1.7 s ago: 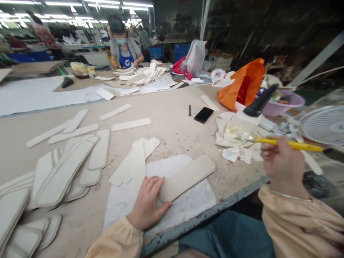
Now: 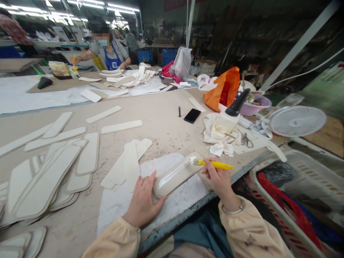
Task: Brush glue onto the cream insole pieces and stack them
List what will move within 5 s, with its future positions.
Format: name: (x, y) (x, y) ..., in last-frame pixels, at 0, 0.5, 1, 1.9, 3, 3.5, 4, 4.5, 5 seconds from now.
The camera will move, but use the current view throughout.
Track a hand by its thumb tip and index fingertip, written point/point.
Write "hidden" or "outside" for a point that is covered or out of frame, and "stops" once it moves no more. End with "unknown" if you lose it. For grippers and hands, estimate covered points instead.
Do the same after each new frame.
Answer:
yellow glue brush: (213, 164) (193, 174) (217, 161) (202, 170) (213, 169) (183, 185) (189, 180) (211, 164) (211, 165)
right hand: (206, 162)/(204, 162) (189, 172)/(188, 182) (212, 159)/(209, 161) (198, 171)/(195, 166) (207, 167)/(204, 166) (181, 185)/(176, 184) (186, 179)/(181, 178) (206, 164)/(203, 160) (207, 165)/(204, 161)

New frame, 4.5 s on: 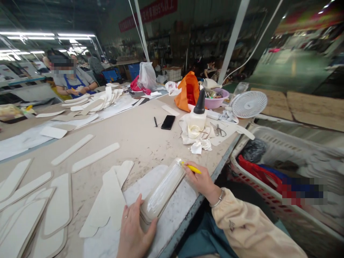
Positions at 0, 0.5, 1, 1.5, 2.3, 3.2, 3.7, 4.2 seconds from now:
yellow glue brush: (190, 168) (191, 168) (192, 176) (192, 175) (204, 170) (205, 167) (203, 168) (188, 163)
cream insole strip: (114, 199) (114, 199) (114, 199) (114, 199) (111, 199) (178, 200) (181, 207) (164, 188)
left hand: (153, 217)/(141, 196) (152, 216)/(141, 196) (152, 216)/(141, 197) (152, 218)/(142, 197) (122, 217)/(110, 211) (172, 230)/(175, 223) (171, 241)/(170, 231) (143, 207)/(144, 211)
right hand: (186, 169)/(183, 166) (187, 170)/(184, 167) (188, 175)/(184, 172) (187, 174)/(185, 176) (197, 170)/(194, 167) (195, 170)/(199, 166) (190, 170)/(198, 167) (178, 162)/(184, 160)

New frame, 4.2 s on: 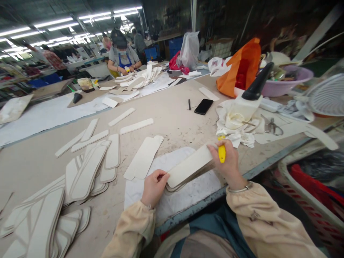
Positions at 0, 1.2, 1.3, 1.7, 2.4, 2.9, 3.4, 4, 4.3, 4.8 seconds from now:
yellow glue brush: (221, 150) (215, 149) (214, 149) (215, 149) (218, 150) (227, 149) (251, 149) (264, 150) (259, 150) (246, 150)
beige insole base piece: (191, 173) (191, 173) (191, 173) (191, 173) (191, 173) (191, 173) (206, 171) (228, 186) (233, 191) (224, 195)
cream insole strip: (189, 166) (187, 166) (187, 167) (187, 167) (189, 168) (191, 167) (208, 171) (231, 187) (237, 192) (229, 197)
left hand: (169, 174)/(168, 178) (170, 175)/(167, 179) (170, 175)/(166, 177) (170, 175)/(167, 173) (171, 175)/(167, 173) (170, 172)/(167, 167) (200, 164)/(198, 168) (217, 178)/(213, 177) (218, 185)/(223, 188) (222, 217)/(223, 213)
right hand: (210, 146)/(218, 146) (206, 148)/(210, 148) (207, 149)/(210, 148) (208, 149)/(209, 145) (211, 152)/(213, 150) (213, 149)/(221, 147) (231, 149)/(242, 147) (244, 154)/(253, 148) (238, 153)/(249, 150) (229, 151)/(239, 148)

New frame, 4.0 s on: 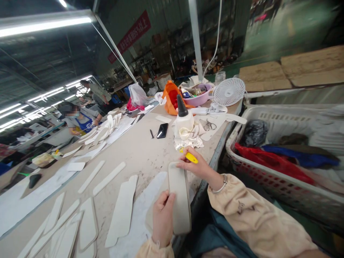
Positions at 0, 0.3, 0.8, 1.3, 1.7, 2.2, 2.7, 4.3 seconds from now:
yellow glue brush: (189, 156) (189, 156) (187, 158) (186, 159) (186, 160) (183, 162) (163, 190) (176, 173)
beige insole base piece: (180, 198) (186, 198) (187, 205) (188, 206) (186, 207) (177, 209) (167, 218) outside
cream insole strip: (180, 197) (185, 199) (186, 205) (186, 206) (184, 208) (175, 209) (163, 218) outside
left hand: (175, 194)/(177, 193) (178, 199)/(187, 199) (195, 227)/(199, 222) (195, 228)/(199, 224) (193, 228)/(197, 225) (180, 233)/(186, 234) (169, 234)/(174, 238) outside
right hand: (178, 166)/(185, 157) (178, 166)/(185, 159) (177, 166)/(184, 159) (177, 167)/(184, 160) (176, 169)/(182, 161) (174, 170)/(180, 163) (160, 209)/(161, 195) (171, 176)/(172, 172)

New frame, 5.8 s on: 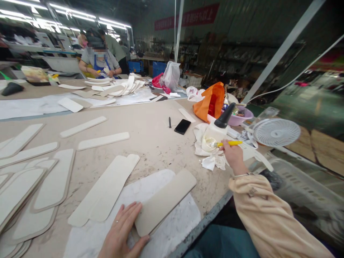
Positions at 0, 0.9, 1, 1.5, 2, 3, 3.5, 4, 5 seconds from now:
yellow glue brush: (228, 143) (168, 214) (166, 213) (201, 181) (183, 206) (199, 193) (177, 215) (176, 215) (191, 201)
right hand: (225, 138)/(221, 148) (162, 215)/(158, 215) (161, 213)/(158, 216) (196, 179)/(194, 188) (179, 204)/(176, 207) (196, 194)/(192, 189) (173, 211)/(172, 220) (170, 215)/(168, 221) (187, 201)/(182, 197)

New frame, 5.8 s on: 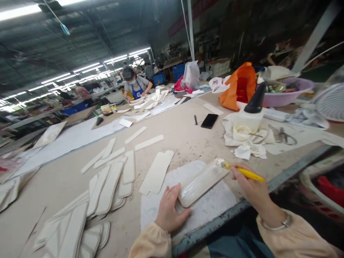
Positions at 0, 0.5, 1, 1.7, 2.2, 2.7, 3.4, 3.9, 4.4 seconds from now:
yellow glue brush: (242, 171) (253, 173) (253, 172) (247, 168) (234, 165) (228, 165) (225, 165) (211, 182) (236, 170)
cream insole strip: (159, 172) (160, 170) (148, 164) (210, 184) (203, 177) (201, 181) (201, 182) (201, 183) (201, 178)
left hand: (188, 210)/(181, 185) (164, 185)/(158, 178) (140, 175)/(142, 178) (192, 191)/(193, 197) (183, 186)/(180, 182) (182, 190)/(179, 186) (182, 190)/(180, 189) (182, 189)/(179, 190) (182, 180)/(175, 177)
right hand: (234, 169)/(232, 168) (245, 170)/(241, 167) (245, 171)/(240, 165) (230, 170)/(239, 165) (223, 167)/(228, 161) (220, 170)/(221, 164) (220, 170)/(219, 163) (205, 186)/(206, 183) (227, 169)/(228, 165)

